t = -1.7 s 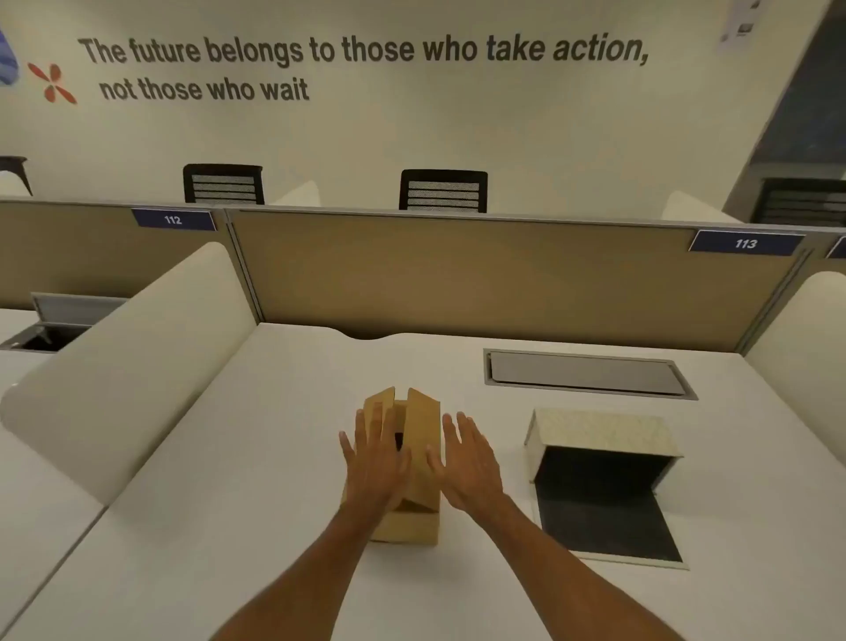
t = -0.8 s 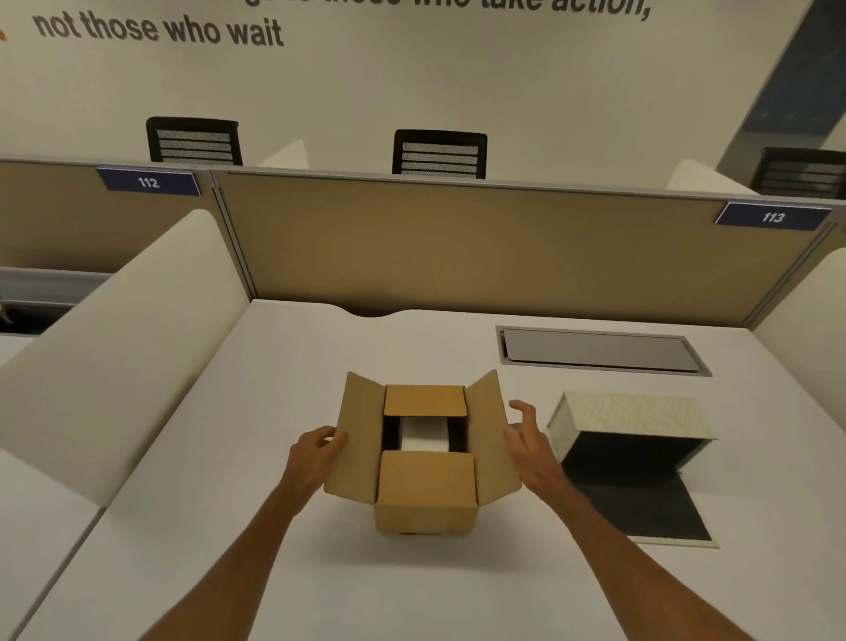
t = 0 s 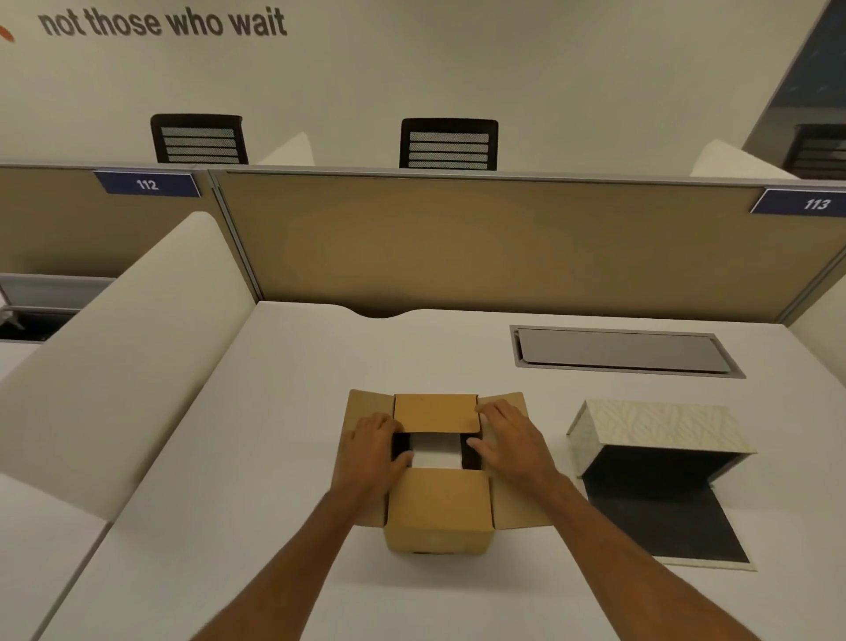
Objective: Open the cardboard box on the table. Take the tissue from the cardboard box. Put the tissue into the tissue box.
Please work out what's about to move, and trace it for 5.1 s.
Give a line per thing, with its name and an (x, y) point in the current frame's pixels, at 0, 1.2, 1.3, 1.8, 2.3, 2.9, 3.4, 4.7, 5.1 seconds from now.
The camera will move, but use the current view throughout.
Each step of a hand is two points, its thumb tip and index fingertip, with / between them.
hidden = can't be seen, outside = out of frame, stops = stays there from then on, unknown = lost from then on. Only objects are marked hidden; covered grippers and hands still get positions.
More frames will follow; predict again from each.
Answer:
stack of white tissues: (436, 457) (436, 457) (436, 457) (436, 457) (429, 465) (422, 463) (421, 445) (837, 484) (805, 520)
left hand: (413, 449)/(401, 424) (437, 559)/(396, 433) (437, 557)/(395, 433) (439, 557)/(389, 432) (439, 562)/(392, 434) (436, 560)/(390, 434) (436, 561)/(385, 435) (755, 500)/(687, 483) (693, 515)/(671, 501)
right hand: (470, 435)/(476, 407) (449, 371)/(448, 372) (442, 378)/(443, 385) (418, 436)/(447, 423) (415, 464)/(450, 462) (397, 465)/(433, 462) (401, 440)/(441, 421) (744, 450)/(725, 450) (791, 470)/(772, 470)

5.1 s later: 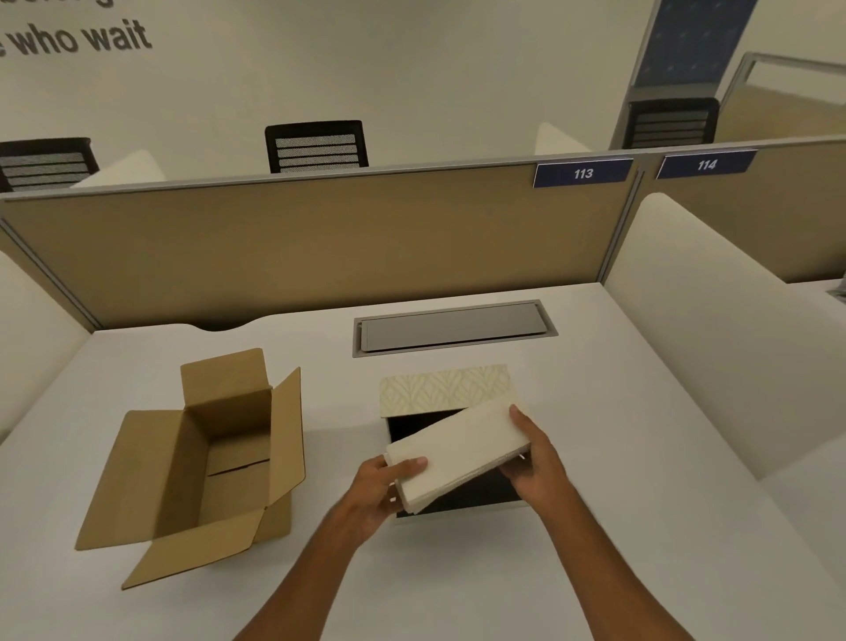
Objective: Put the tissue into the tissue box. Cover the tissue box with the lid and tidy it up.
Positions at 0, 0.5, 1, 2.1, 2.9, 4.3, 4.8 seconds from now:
stack of white tissues: (457, 453) (456, 460) (457, 464) (455, 461) (457, 464) (457, 472) (457, 472)
left hand: (427, 467)/(422, 459) (425, 459)/(407, 459) (426, 462)/(400, 462) (449, 490)/(423, 422) (416, 505)/(426, 437) (380, 404)/(383, 411) (382, 426)/(382, 432)
right hand: (507, 411)/(505, 414) (499, 443)/(506, 449) (500, 450)/(516, 457) (476, 489)/(479, 417) (505, 492)/(468, 428) (512, 384)/(515, 396) (516, 411)/(527, 418)

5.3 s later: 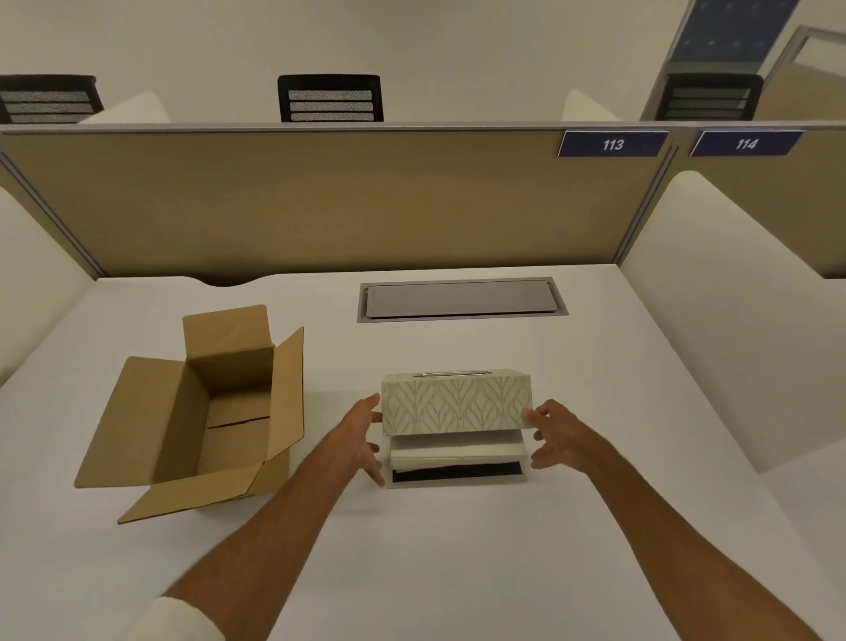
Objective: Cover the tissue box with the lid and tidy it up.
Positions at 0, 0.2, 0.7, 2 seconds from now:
cream patterned tissue box with hinged lid: (456, 415) (457, 416) (459, 426) (457, 438)
left hand: (387, 399)/(386, 423) (394, 397)/(389, 422) (396, 406)/(394, 432) (393, 451)/(393, 462)
right hand: (523, 416)/(531, 424) (521, 422)/(529, 430) (525, 449)/(528, 448) (513, 447)/(527, 467)

